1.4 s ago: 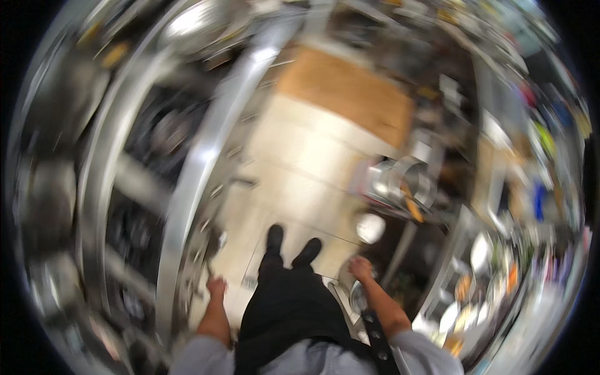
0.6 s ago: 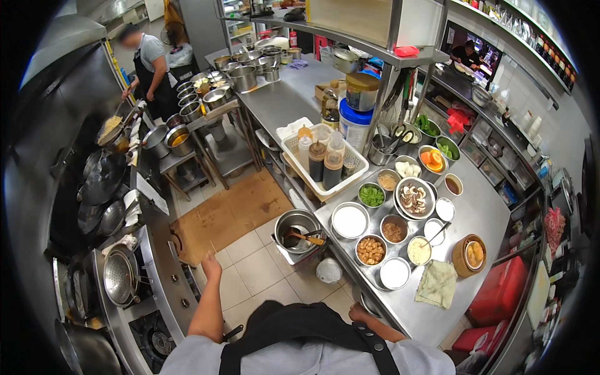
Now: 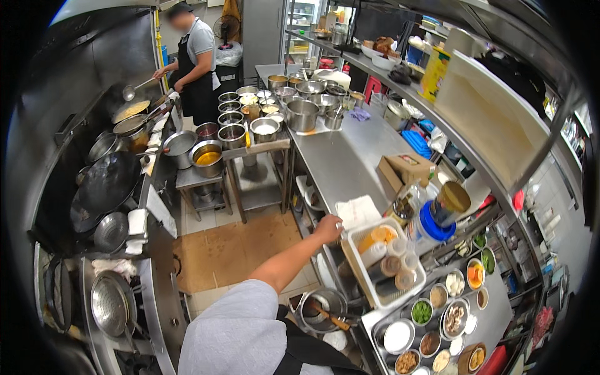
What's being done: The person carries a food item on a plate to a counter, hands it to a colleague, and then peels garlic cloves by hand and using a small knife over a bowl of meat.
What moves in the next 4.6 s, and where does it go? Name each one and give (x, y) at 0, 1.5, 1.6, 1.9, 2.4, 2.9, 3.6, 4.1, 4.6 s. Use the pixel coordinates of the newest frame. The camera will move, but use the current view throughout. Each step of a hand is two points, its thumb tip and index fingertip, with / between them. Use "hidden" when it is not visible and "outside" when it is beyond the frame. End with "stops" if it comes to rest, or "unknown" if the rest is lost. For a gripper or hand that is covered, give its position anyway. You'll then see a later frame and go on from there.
white round plate: hidden (428, 198) (428, 197) (410, 187) (375, 153) (298, 213) outside outside outside
bamboo steamer with a dish of rolls: (472, 359) (472, 359) (472, 359) (472, 359) (472, 359) (472, 359) (485, 359) (490, 373) outside
left hand: (344, 230)/(343, 222) (420, 195)/(413, 195) (421, 193)/(414, 192) (414, 166)/(413, 168) (362, 144)/(364, 145) (270, 215)/(277, 207) outside/(404, 369) outside outside/(458, 374)
right hand: (352, 367)/(351, 371) outside outside outside outside (479, 374)/outside (485, 364)/(478, 367) outside outside

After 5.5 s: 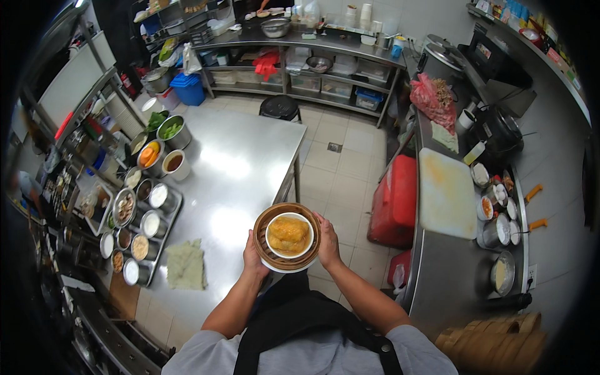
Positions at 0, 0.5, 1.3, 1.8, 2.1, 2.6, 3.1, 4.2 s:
white round plate: (287, 243) (315, 156) (335, 81) (323, 53) (326, 43) (329, 30) (321, 26) (264, 17)
bamboo steamer with a dish of rolls: (287, 236) (315, 153) (330, 83) (320, 54) (322, 44) (323, 31) (318, 26) (262, 16)
left hand: (251, 230)/(269, 224) (284, 151)/(299, 149) (311, 83)/(317, 84) (304, 56)/(310, 58) unknown
right hand: (327, 221)/(316, 213) (352, 145)/(345, 144) (361, 83)/(353, 90) (368, 68)/(370, 69) (379, 66)/(380, 69) (376, 42)/(376, 44) (356, 49)/(357, 52) (328, 49)/(330, 51)

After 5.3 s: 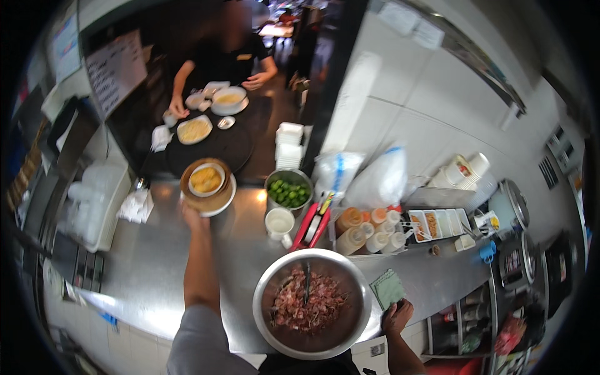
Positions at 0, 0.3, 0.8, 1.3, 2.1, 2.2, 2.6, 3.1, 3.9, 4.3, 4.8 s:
white round plate: (209, 192) (208, 187) (208, 181) (211, 166) (212, 160) stops
bamboo steamer with a dish of rolls: (206, 183) (206, 179) (207, 173) (210, 159) (210, 152) stops
left hand: (185, 197)/(189, 189) (185, 195)/(188, 187) (183, 189)/(191, 181) (187, 175)/(194, 172) (141, 252)/(147, 255) (134, 290)/(144, 301) (279, 371)/outside outside (290, 370)/(284, 370) (292, 367)/(287, 367) (289, 349)/(285, 351)
right hand: (395, 305)/(403, 301) (395, 304)/(405, 300) (396, 303)/(406, 300) (396, 304)/(405, 301) (398, 303)/(405, 299) (400, 304)/(406, 300) (374, 330)/(372, 327) (355, 335)/(355, 332) (319, 356)/(321, 350) (320, 361)/(321, 356) (327, 354)/(322, 349)

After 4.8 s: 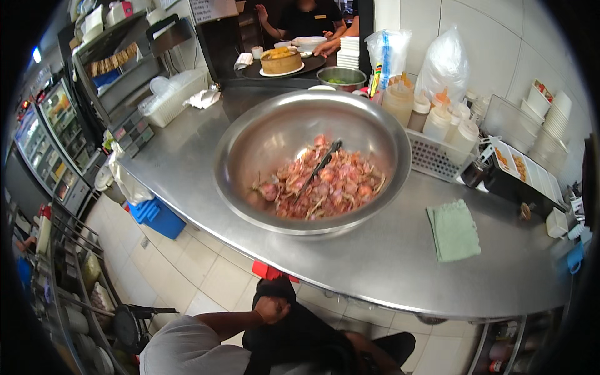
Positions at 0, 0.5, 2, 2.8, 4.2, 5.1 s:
large steel bowl of shallots and peels: (312, 162) (312, 162) (304, 364) (340, 372) (358, 336) (348, 332)
left hand: (290, 309)/(285, 311) (282, 311)/(275, 313) (223, 334)/(232, 338) (298, 338)/(288, 342) (318, 329)/(314, 331) (317, 311)/(311, 308)
right hand: (335, 345)/(334, 337) (354, 316)/(361, 309) outside outside (387, 358)/(389, 353) (363, 362)/(361, 365)

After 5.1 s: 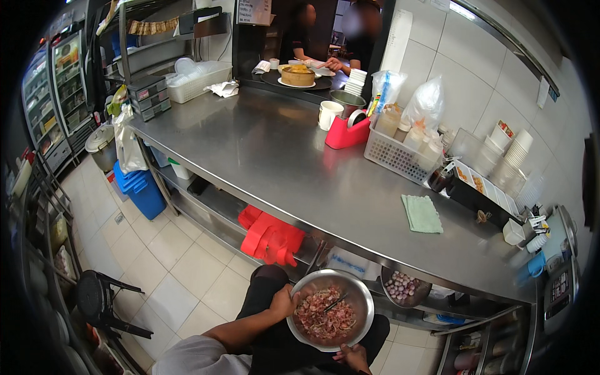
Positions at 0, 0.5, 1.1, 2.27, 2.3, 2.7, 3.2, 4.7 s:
left hand: (299, 294)/(293, 291) (304, 292)/(296, 286) (302, 290)/(296, 284) (304, 290)/(300, 284) (304, 290)/(300, 284) (306, 291)/(301, 285) (288, 276)/(285, 271) (296, 281)/(290, 271)
right hand: (343, 343)/(340, 349) (342, 346)/(341, 354) (365, 305)/(372, 304) (366, 317)/(372, 311) (366, 317)/(372, 311) (369, 316)/(370, 316) (386, 323)/(385, 324) (377, 318)/(381, 315)

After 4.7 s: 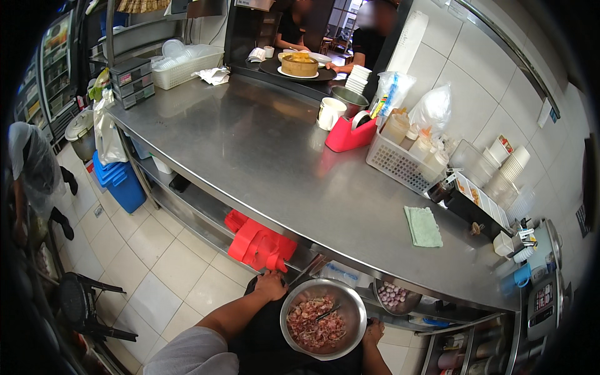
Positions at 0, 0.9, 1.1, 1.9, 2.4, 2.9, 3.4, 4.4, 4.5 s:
left hand: (288, 286)/(281, 275) (288, 286)/(281, 275) (287, 286)/(281, 274) (286, 288)/(279, 276) (277, 294)/(275, 293) (289, 291)/(286, 291) (313, 305)/(313, 301) (298, 317)/(301, 308) (298, 321)/(302, 312)
right hand: (368, 323)/(372, 320) (371, 323)/(371, 320) (370, 323)/(371, 320) (365, 323)/(371, 320) (370, 330)/(371, 329) (358, 325)/(359, 324) (324, 316)/(324, 308) (325, 319)/(331, 317) (325, 319)/(330, 318)

